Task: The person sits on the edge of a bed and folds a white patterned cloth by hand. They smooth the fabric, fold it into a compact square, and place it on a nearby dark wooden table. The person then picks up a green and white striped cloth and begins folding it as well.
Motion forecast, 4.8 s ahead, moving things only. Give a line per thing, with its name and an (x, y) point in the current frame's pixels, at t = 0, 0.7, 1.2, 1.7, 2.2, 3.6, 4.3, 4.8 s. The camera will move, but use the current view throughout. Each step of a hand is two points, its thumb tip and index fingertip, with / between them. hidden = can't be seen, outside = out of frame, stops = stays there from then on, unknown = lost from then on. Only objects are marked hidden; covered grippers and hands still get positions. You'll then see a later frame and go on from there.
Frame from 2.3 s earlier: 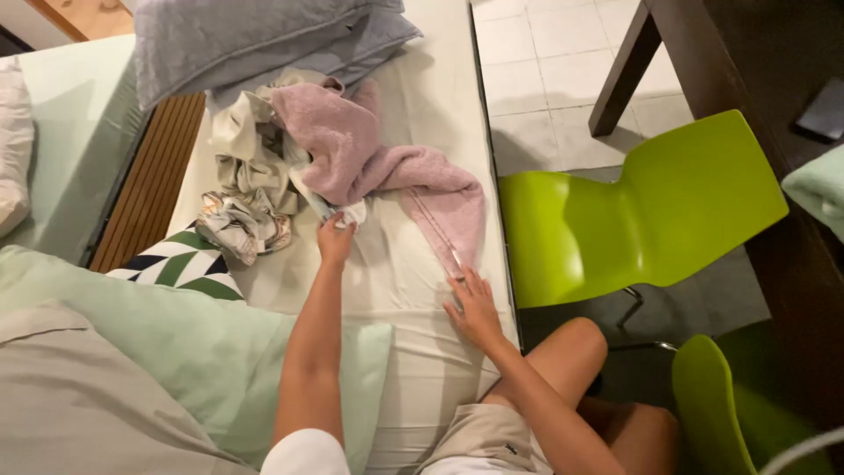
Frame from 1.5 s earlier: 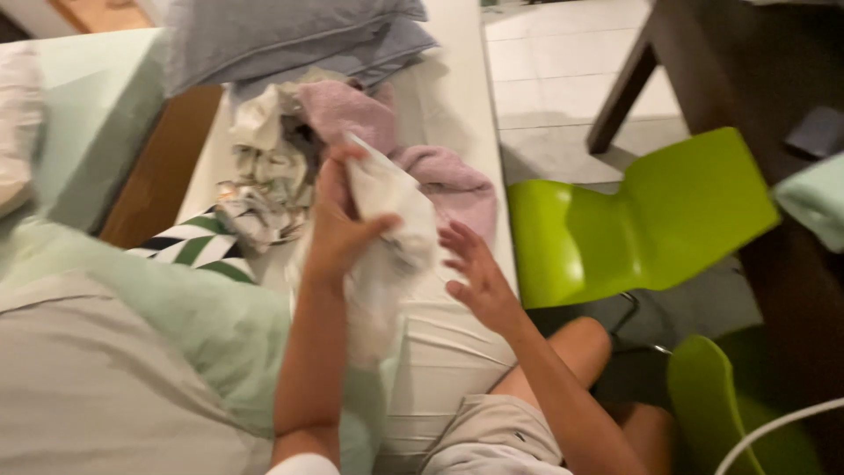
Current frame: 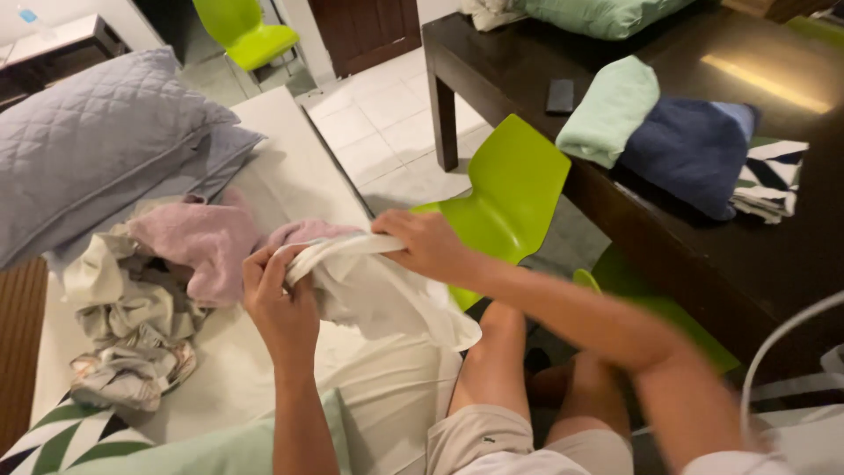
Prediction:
white feather-patterned cushion cover: (380, 288) (394, 311) (366, 301) (354, 302) (350, 326) (364, 365) (397, 344) (363, 301)
left hand: (306, 263)/(309, 246) (331, 297)/(309, 277) (252, 270)/(247, 254) (201, 247)/(196, 241) (296, 334)/(284, 330) (334, 337)/(311, 297) (412, 356)/(359, 299) (302, 298)/(327, 276)
right hand: (374, 248)/(377, 234) (432, 235)/(430, 226) (439, 255)/(434, 253) (398, 231)/(394, 208) (376, 404)/(360, 391) (346, 331)/(350, 291) (374, 274)/(377, 276) (387, 275)/(393, 259)

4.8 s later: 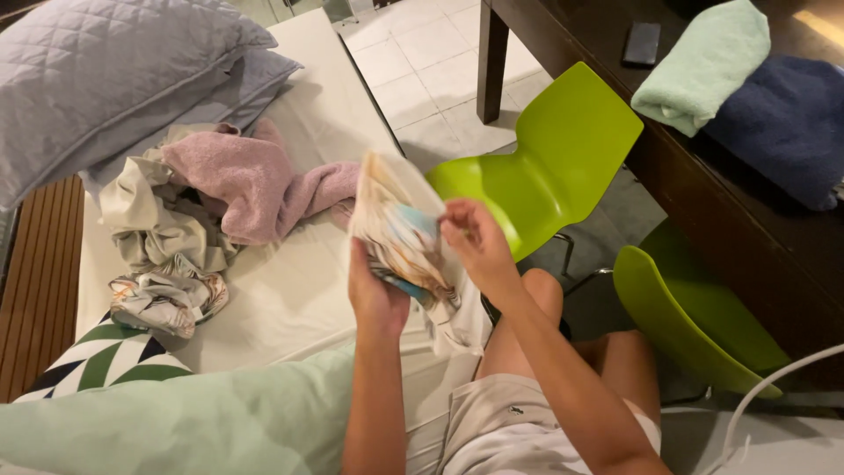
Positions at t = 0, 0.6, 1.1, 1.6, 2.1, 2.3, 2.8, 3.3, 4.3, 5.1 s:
white feather-patterned cushion cover: (411, 251) (378, 268) (415, 261) (415, 260) (405, 271) (402, 269) (411, 265) (407, 284) (420, 291) (429, 293)
left hand: (350, 241)/(375, 221) (333, 264)/(332, 243) (447, 302)/(396, 267) (433, 292)/(414, 271) (372, 276)/(384, 255) (389, 287)/(369, 257) (400, 289)/(404, 267) (370, 288)/(379, 267) (403, 299)/(407, 269) (406, 285)/(408, 264)
right hand: (442, 225)/(448, 210) (423, 378)/(418, 366) (429, 275)/(424, 280) (435, 285)/(440, 293) (432, 298)/(431, 283) (419, 304)/(421, 293) (428, 295)/(430, 286) (434, 299)/(434, 274) (438, 305)/(447, 269) (443, 296)/(453, 254)

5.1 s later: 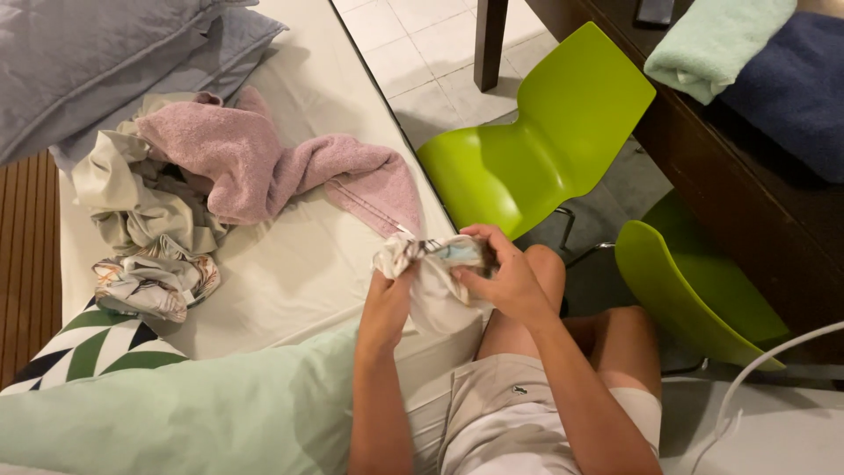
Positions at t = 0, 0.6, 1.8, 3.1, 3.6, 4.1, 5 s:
white feather-patterned cushion cover: (435, 274) (420, 264) (430, 270) (415, 254) (410, 262) (461, 273) (403, 262)
left hand: (412, 267)/(413, 244) (415, 277)/(393, 245) (408, 268)/(395, 243) (383, 257)/(381, 240) (372, 266)/(382, 245) (436, 263)/(447, 271) (403, 278)/(401, 258)
right hand: (450, 277)/(460, 234) (466, 251)/(460, 252) (512, 244)/(498, 241) (458, 288)/(456, 273) (447, 295)/(455, 290) (465, 277)/(462, 276) (461, 282)/(466, 271)

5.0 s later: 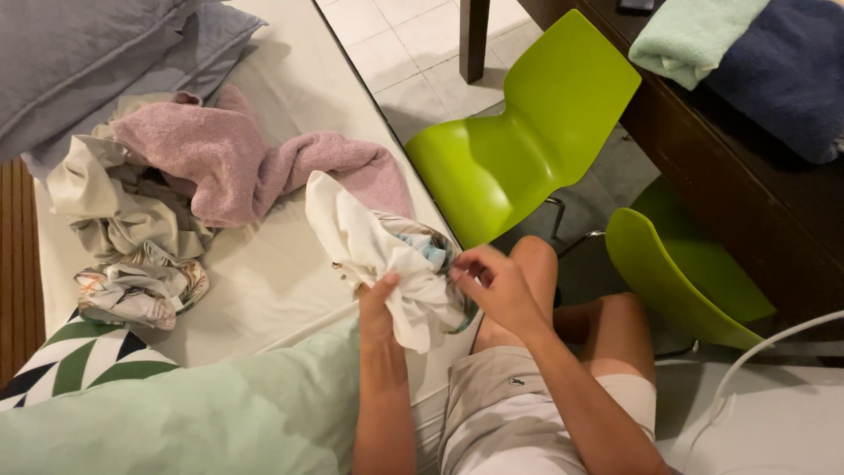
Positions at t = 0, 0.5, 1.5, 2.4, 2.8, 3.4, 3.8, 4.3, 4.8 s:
white feather-patterned cushion cover: (393, 260) (402, 251) (421, 259) (433, 258) (434, 258) (429, 264) (430, 273) (424, 268) (438, 263)
left hand: (394, 276)/(391, 256) (424, 271)/(417, 267) (411, 252)/(421, 267) (455, 253)/(449, 274) (451, 263)/(434, 252) (427, 260)/(422, 246) (419, 251)/(425, 260) (396, 250)/(404, 252) (277, 275)/(312, 252)
right hand: (452, 278)/(457, 267) (454, 273)/(459, 281) (458, 277)/(467, 258) (468, 263)/(466, 249) (464, 269)/(466, 264) (459, 272)/(463, 256) (457, 279)/(467, 273) (491, 258)/(494, 253) (597, 212)/(611, 209)

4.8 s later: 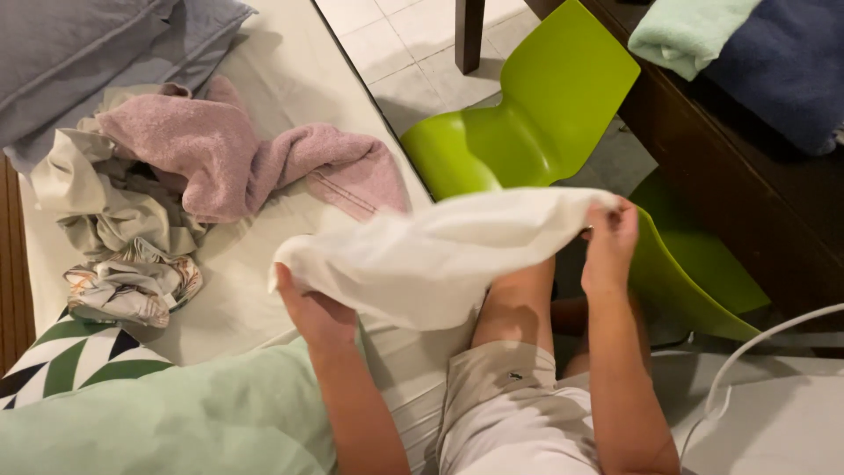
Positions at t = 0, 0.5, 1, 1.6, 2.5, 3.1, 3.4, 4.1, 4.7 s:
white feather-patterned cushion cover: (433, 256) (437, 335) (429, 336) (416, 337) (393, 255) (404, 255) (404, 255) (459, 252) (485, 269)
left hand: (268, 271)/(304, 247) (428, 343)/(434, 329) (391, 344)/(392, 347) (384, 354)/(391, 337) (236, 286)/(265, 292) (344, 238)/(325, 241) (334, 241)/(336, 238) (368, 242)/(369, 247) (467, 295)/(465, 287)
right hand: (593, 203)/(607, 200) (434, 308)/(428, 292) (441, 299)/(429, 298) (431, 300)/(430, 286) (527, 297)/(522, 294) (457, 242)/(466, 237) (466, 240)/(472, 233) (537, 227)/(546, 209) (507, 261)/(500, 242)

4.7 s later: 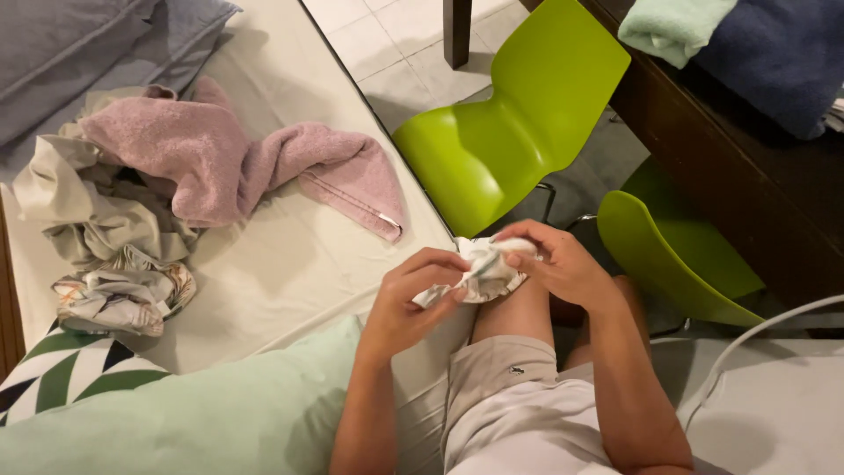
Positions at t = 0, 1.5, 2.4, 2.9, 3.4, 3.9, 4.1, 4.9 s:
left hand: (469, 297)/(466, 289) (471, 276)/(466, 281) (467, 274)/(466, 278) (469, 270)/(463, 282) (471, 277)/(465, 291) (483, 281)/(477, 295) (482, 282)/(478, 295) (480, 277)/(494, 276)
right hand: (507, 261)/(500, 243) (484, 280)/(487, 270) (475, 288)/(489, 285) (484, 296)/(496, 294) (479, 305)/(514, 299) (488, 304)/(510, 322) (492, 305)/(517, 321) (493, 273)/(496, 267)

